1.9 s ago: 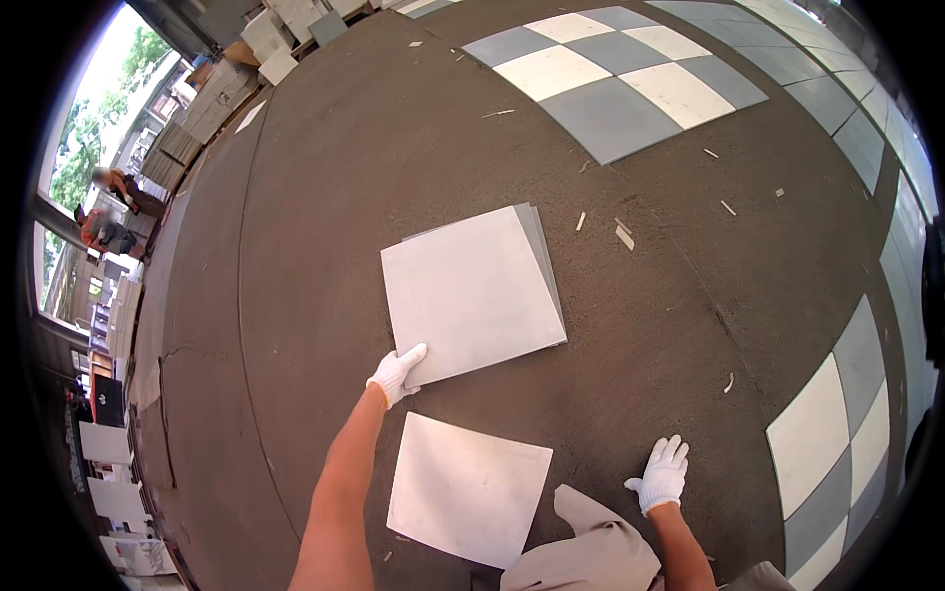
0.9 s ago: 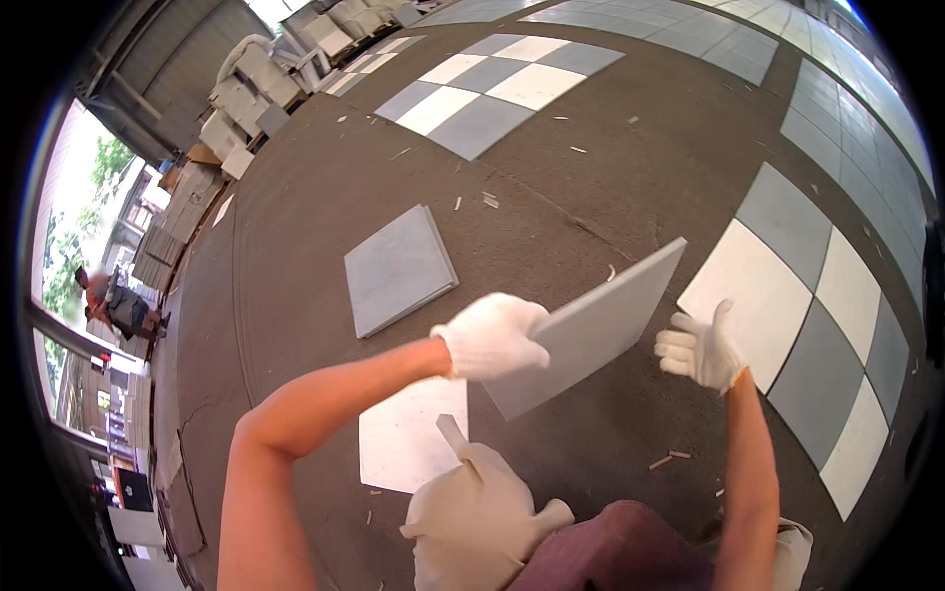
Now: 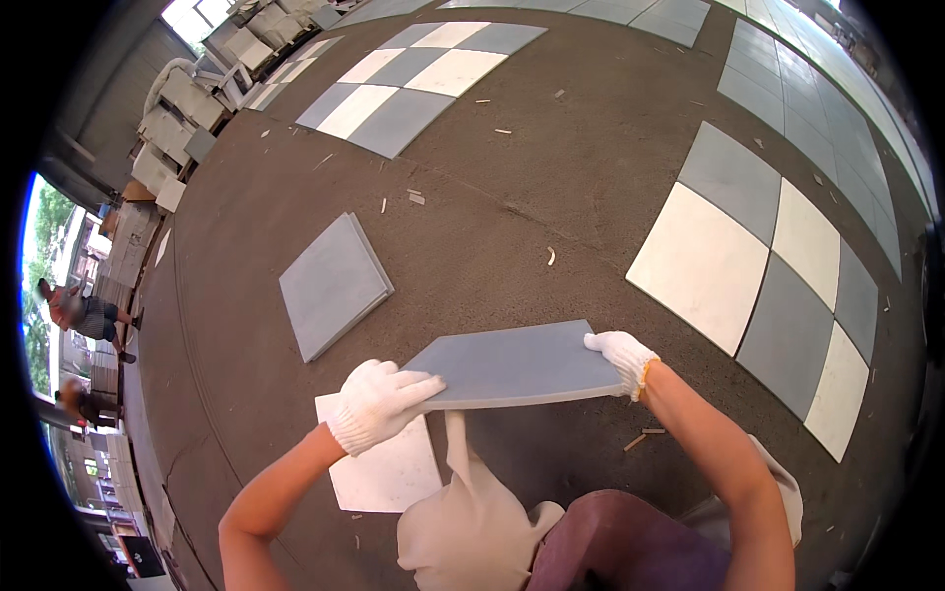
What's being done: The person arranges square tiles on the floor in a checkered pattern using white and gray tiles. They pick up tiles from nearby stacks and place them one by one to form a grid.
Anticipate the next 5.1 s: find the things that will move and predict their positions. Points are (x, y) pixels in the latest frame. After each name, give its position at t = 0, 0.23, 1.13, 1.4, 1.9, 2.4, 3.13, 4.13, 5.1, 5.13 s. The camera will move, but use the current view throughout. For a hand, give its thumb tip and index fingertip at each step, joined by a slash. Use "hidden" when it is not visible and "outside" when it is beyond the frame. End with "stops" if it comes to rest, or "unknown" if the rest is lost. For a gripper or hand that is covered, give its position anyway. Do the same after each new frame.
gray square tile: (509, 366) (512, 376) (648, 409) (654, 414) (657, 396) (661, 389) stops
left hand: (422, 413)/(433, 386) (402, 375)/(403, 359) (573, 373)/(559, 367) (589, 377)/(573, 373) (588, 357)/(575, 351) (593, 354)/(575, 351) (590, 353)/(567, 345) (585, 343)/(568, 330) (590, 358)/(573, 335) (590, 358)/(574, 335)
right hand: (586, 335)/(582, 352) (583, 349)/(580, 361) (698, 429)/(699, 425) (687, 441)/(697, 421) (681, 428)/(686, 425) (690, 412)/(687, 430) stops

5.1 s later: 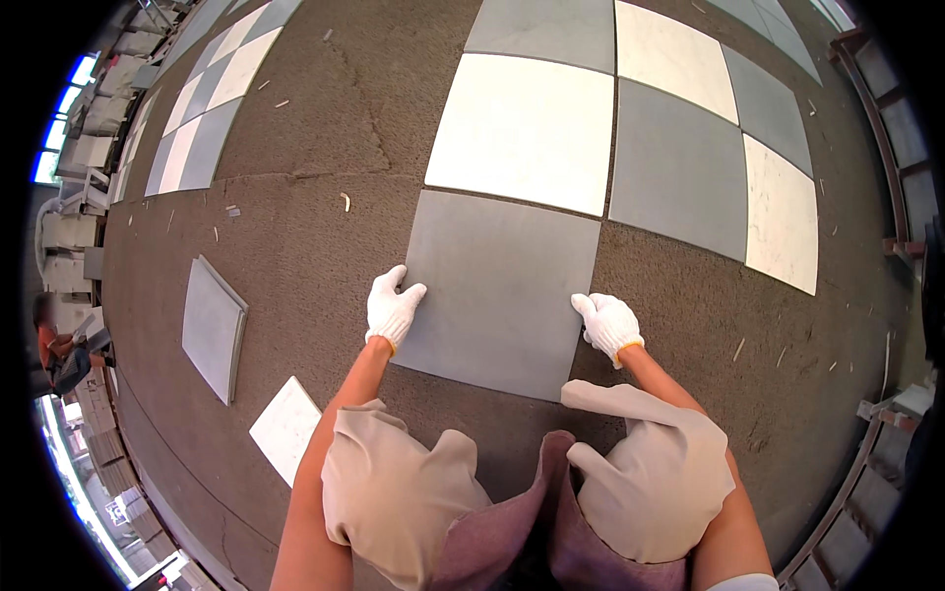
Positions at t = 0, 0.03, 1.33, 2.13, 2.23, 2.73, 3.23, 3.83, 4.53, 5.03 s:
gray square tile: (496, 294) (496, 294) (477, 274) stops
white marble tile: (286, 427) (286, 427) (286, 427) (286, 427) (286, 427) (286, 427) (286, 427) (286, 427) (286, 427) (327, 451)
left hand: (422, 289)/(402, 270) (422, 289)/(402, 270) (530, 267)/(523, 251) (604, 218)/(594, 196) (605, 218)/(596, 195) (604, 216)/(596, 195) (602, 219)/(596, 200) (608, 219)/(601, 198) (287, 369)/(277, 360) (318, 484)/(304, 494)
right hand: (578, 299)/(587, 322) (578, 299)/(587, 321) (680, 254)/(687, 252) (730, 234)/(738, 228) (731, 235)/(738, 228) (731, 239)/(736, 227) (731, 243)/(733, 227) (732, 245)/(740, 230) (712, 209)/(728, 187) (349, 292)/(360, 275)

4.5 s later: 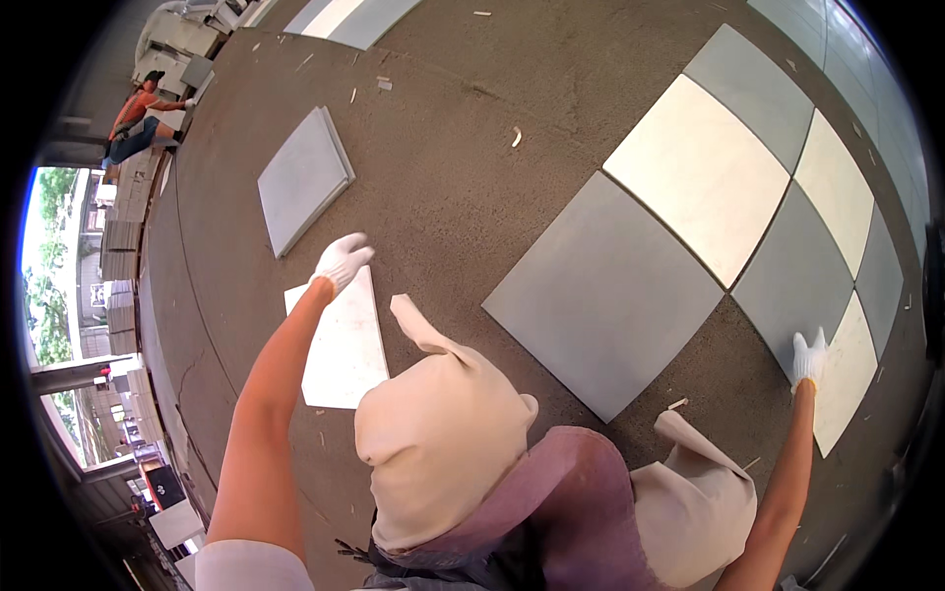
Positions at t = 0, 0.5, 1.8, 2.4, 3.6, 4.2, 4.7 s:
white marble tile: (343, 340) (353, 342) (343, 339) (338, 236) (739, 436) (716, 417) (721, 411)
left hand: (375, 254)/(367, 239) (327, 368)/(306, 368) (283, 358)/(307, 367) (267, 249)/(283, 271) (731, 370)/(716, 363) (715, 348)/(685, 350) (714, 341)/(687, 337)
right hand: (801, 338)/(821, 328) (500, 223)/(510, 212) (385, 365)/(409, 356) (430, 263)/(445, 264) (693, 503)/(698, 473) (655, 478)/(649, 466) (672, 469)/(664, 453)

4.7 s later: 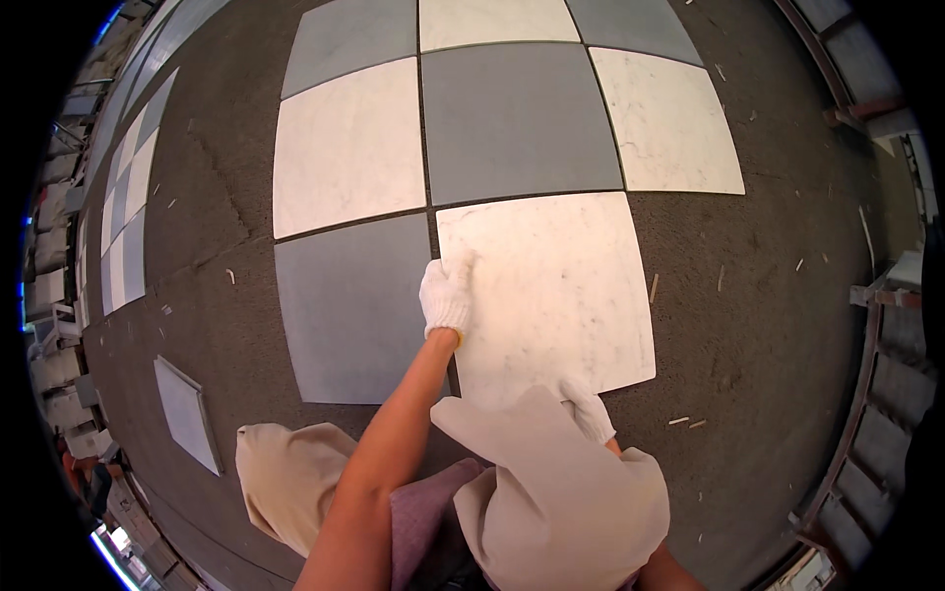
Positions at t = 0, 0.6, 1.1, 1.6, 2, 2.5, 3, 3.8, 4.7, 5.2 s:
left hand: (466, 253)/(452, 271) (464, 278)/(442, 274) (450, 277)/(436, 282) (464, 302)/(444, 290) (462, 301)/(443, 284) (460, 300)/(443, 283) (457, 300)/(445, 285) (454, 301)/(441, 281) (444, 289)/(448, 282) (443, 290)/(443, 283)
right hand: (559, 380)/(547, 371) (560, 373)/(560, 370) (627, 327)/(635, 320) (617, 290)/(642, 281) (616, 289)/(642, 282) (615, 287)/(639, 284) (617, 287)/(638, 284) (616, 288)/(636, 285) (629, 283)/(641, 277) (628, 284)/(638, 278)

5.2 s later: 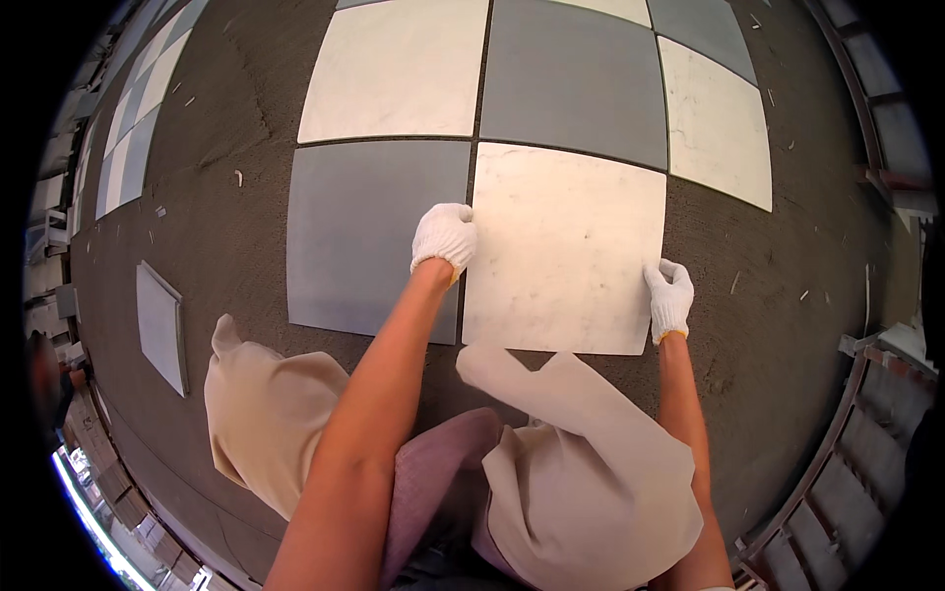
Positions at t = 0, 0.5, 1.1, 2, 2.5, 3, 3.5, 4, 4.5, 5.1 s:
white marble tile: (564, 247) (567, 248) (546, 213) stops
gray square tile: (160, 325) (160, 325) (160, 325) (167, 324) (181, 329) (178, 323) (175, 314) (156, 315) (133, 315) (157, 253)
left hand: (469, 227)/(468, 222) (471, 234)/(474, 231) (331, 139)/(334, 135) (189, 374)/(187, 390) (197, 382)/(203, 395) (194, 382)/(200, 386) (195, 368)/(201, 375) (165, 365)/(174, 367) (137, 346)/(138, 342) (110, 353)/(133, 325)
right hand: (649, 265)/(658, 263) (649, 267)/(661, 267) (523, 111)/(533, 92) (320, 302)/(304, 241) (314, 309)/(299, 247) (311, 310)/(298, 250) (325, 307)/(311, 243) (330, 305)/(313, 241) (324, 307)/(309, 243) (287, 136)/(274, 180)

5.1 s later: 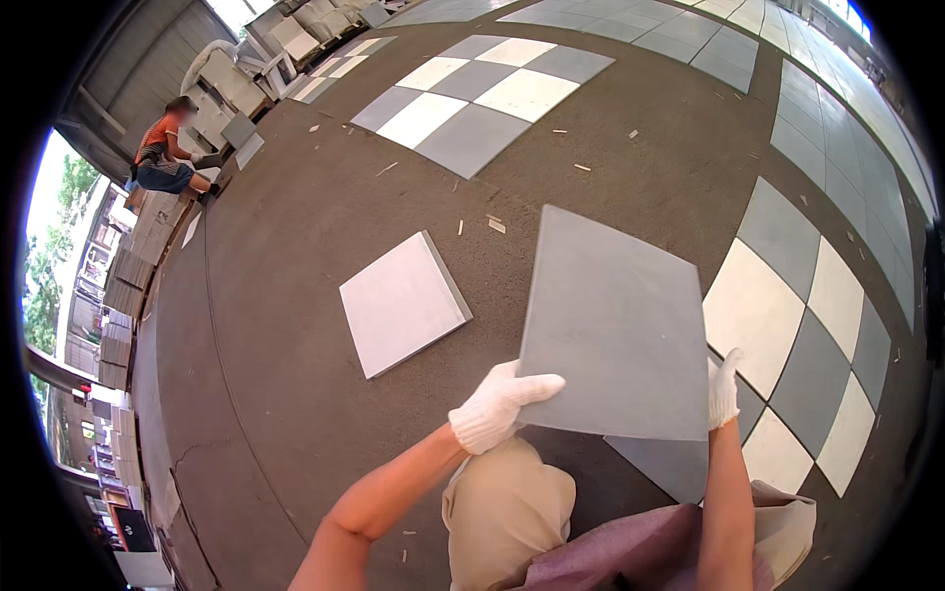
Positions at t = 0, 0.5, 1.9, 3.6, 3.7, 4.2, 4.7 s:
gray square tile: (617, 328) (840, 414) hidden (838, 542) (836, 540) stops
left hand: (563, 381)/(568, 365) (735, 359)/(751, 366) (769, 533)/(760, 538) (777, 528)/(769, 521) (761, 537)/(750, 528) stops
right hand: (732, 343)/(683, 345) (898, 431)/(886, 415) outside (774, 553)/(768, 547) stops

